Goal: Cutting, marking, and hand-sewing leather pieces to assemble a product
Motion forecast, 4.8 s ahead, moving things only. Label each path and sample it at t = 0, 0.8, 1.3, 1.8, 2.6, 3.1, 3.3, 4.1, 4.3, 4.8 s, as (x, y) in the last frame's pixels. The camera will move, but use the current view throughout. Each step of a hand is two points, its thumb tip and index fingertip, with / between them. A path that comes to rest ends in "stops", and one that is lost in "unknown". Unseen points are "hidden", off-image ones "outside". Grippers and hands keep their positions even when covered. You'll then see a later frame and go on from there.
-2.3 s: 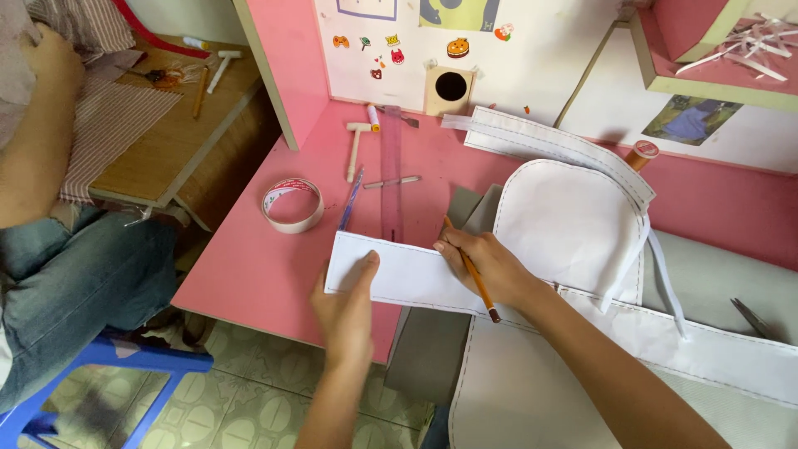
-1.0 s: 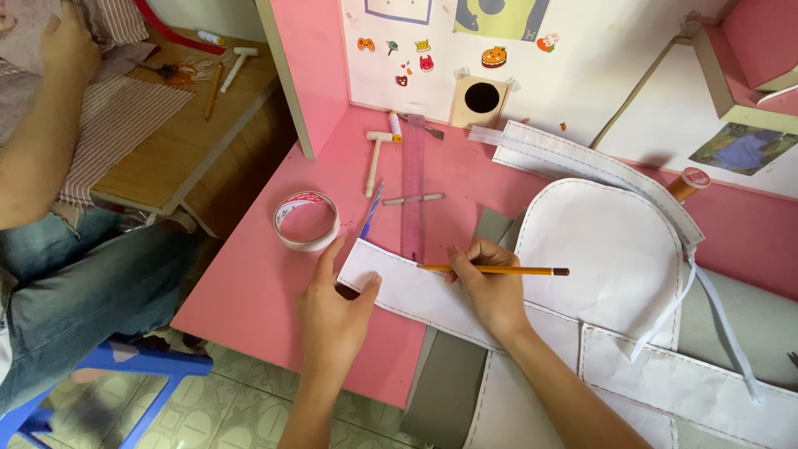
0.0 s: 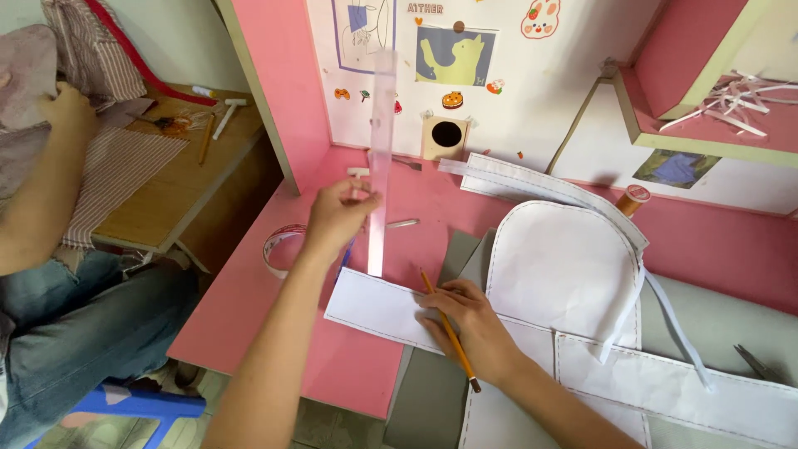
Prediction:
orange pencil: (450, 331) (455, 329) (453, 322) (484, 285) (472, 291) (466, 307) (451, 313) stops
transparent purple ruler: (380, 168) (390, 317) (386, 303) (383, 306) stops
left hand: (381, 198)/(377, 195) (392, 353)/(412, 275) (376, 353)/(404, 277) (376, 348)/(399, 267) stops
right hand: (421, 318)/(419, 302) (425, 323)/(425, 304) (419, 314)/(419, 296) (434, 257)/(431, 285) (420, 276)/(431, 296) (413, 284)/(431, 302) (402, 286)/(418, 301) (393, 307)/(420, 317) stops

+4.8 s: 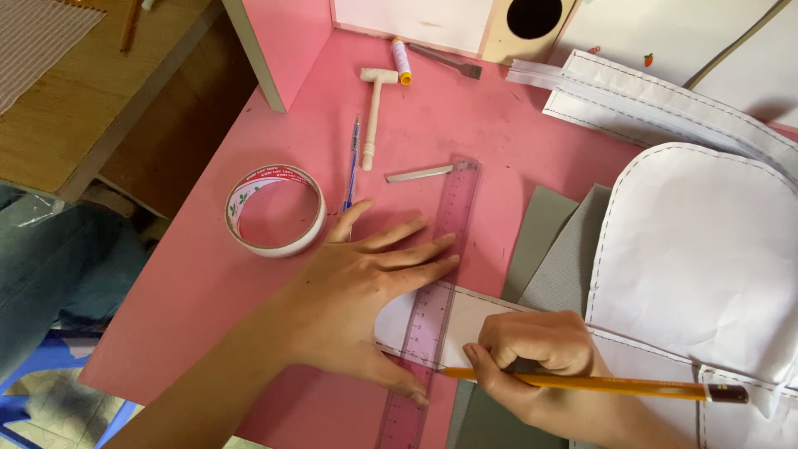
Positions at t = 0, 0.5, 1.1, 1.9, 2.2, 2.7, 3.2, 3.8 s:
orange pencil: (591, 384) (590, 352) (596, 352) outside outside outside outside outside
transparent purple ruler: (430, 318) (430, 316) (427, 316) (413, 281) (434, 288) (447, 285) stops
white cross-shaped stitched bag piece: (700, 407) (700, 407) (700, 407) (700, 407) (690, 380) (751, 419) outside (708, 367)
white zipper panel: (693, 117) (693, 117) (693, 117) (693, 117) (693, 117) (693, 117) (719, 122) (688, 123)
left hand: (420, 412)/(456, 261) (420, 412)/(456, 261) (421, 408)/(457, 261) (458, 324)/(457, 300) (524, 341)/(527, 316) outside outside outside
right hand: (466, 345)/(523, 373) (485, 284)/(501, 315) (483, 298)/(520, 343) outside outside outside outside outside

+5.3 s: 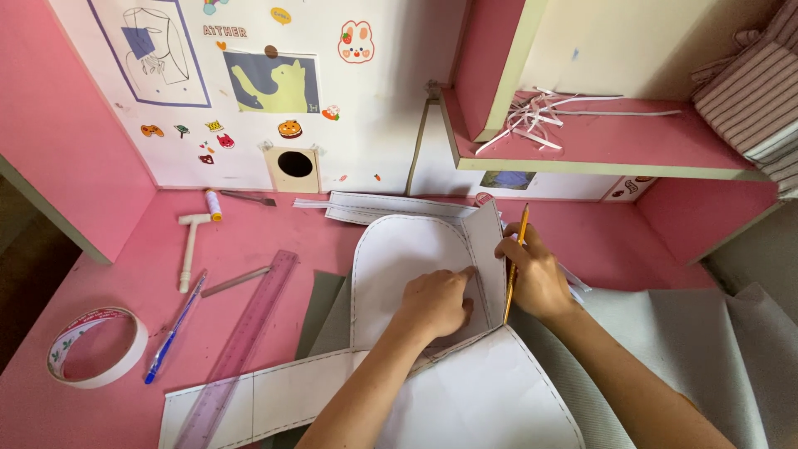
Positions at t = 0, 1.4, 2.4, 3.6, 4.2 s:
orange pencil: (516, 262) (536, 284) outside (631, 445) (644, 439)
transparent purple ruler: (237, 353) (237, 353) (237, 353) (236, 339) (580, 419)
white cross-shaped stitched bag piece: (409, 355) (424, 363) (425, 401) (422, 402) (429, 408)
left hand: (469, 303)/(470, 273) (487, 269)/(488, 274) (583, 369)/(571, 375) (231, 354)/(225, 350) (618, 428)/(571, 368)
right hand: (509, 265)/(498, 259) (529, 272)/(520, 267) (653, 428)/(639, 405) (601, 443)/(593, 385) (613, 443)/(624, 408)

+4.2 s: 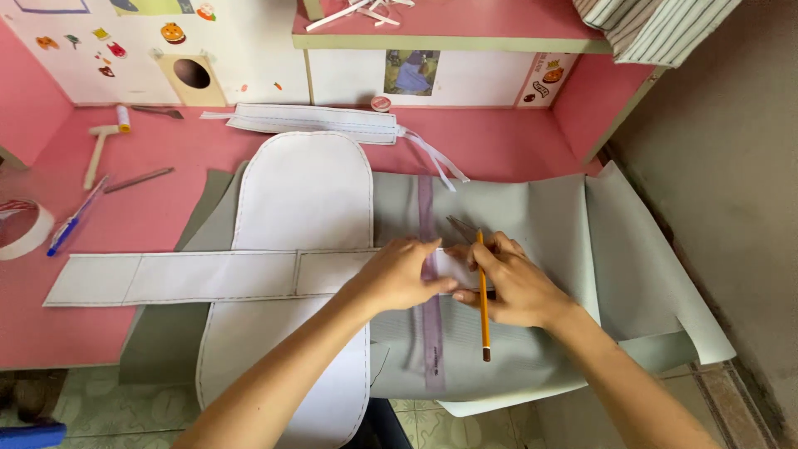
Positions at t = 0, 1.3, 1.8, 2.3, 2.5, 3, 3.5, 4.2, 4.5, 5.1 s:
orange pencil: (483, 294) (515, 238) (512, 240) (507, 245) (504, 254) (513, 248) (508, 246) (501, 248) (500, 267) (522, 284)
left hand: (457, 284)/(438, 244) (453, 326)/(442, 238) stops
right hand: (457, 298)/(472, 271) (463, 226)/(473, 244) (459, 230)/(468, 245) (456, 231)/(468, 248) (457, 236)/(469, 253) (463, 229)/(470, 248) (460, 232)/(469, 251) (458, 231)/(467, 248) (456, 240)/(467, 256) (465, 268)/(482, 282)

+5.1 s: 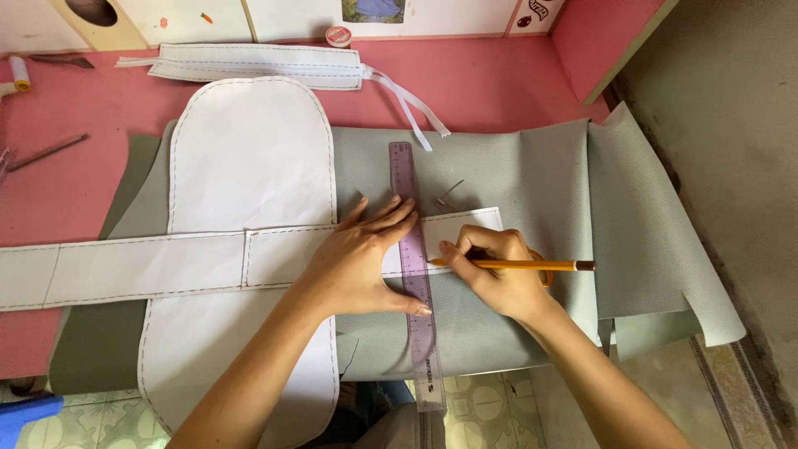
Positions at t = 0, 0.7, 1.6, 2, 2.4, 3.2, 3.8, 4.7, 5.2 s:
orange pencil: (510, 264) (512, 251) (495, 229) (512, 291) (523, 276) (543, 256) (512, 251) (568, 140) (255, 263)
transparent purple ruler: (415, 274) (414, 277) (414, 277) (415, 277) (415, 279) (413, 279) (386, 249) (149, 329) (153, 327)
white cross-shaped stitched bag piece: (246, 259) (246, 259) (246, 259) (246, 259) (246, 259) (246, 259) (234, 254) (351, 255) (316, 255)
left hand: (428, 318)/(416, 216) (429, 319)/(416, 216) (427, 322)/(416, 216) (427, 321)/(415, 216) (432, 321)/(415, 216) (428, 322)/(414, 216) (399, 229)/(392, 175) (135, 319)/(140, 265) (168, 363)/(145, 265)
right hand: (444, 247)/(464, 264) (448, 253)/(462, 268) (431, 210)/(446, 230) (448, 263)/(458, 284) (453, 254)/(464, 279) (484, 222)/(479, 249) (480, 225)/(497, 218) (559, 104)/(574, 93) (180, 210)/(183, 236)

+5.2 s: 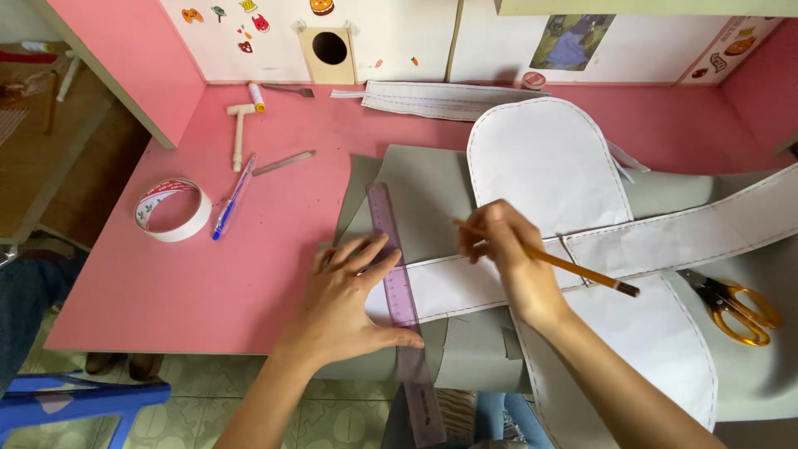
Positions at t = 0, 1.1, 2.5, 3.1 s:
orange pencil: (546, 257) (479, 264) (477, 269) (500, 327)
white cross-shaped stitched bag piece: (575, 261) (554, 256) stops
right hand: (491, 206)/(463, 232) (413, 247)/(430, 271) (411, 250)/(425, 272) (425, 304)/(452, 327)

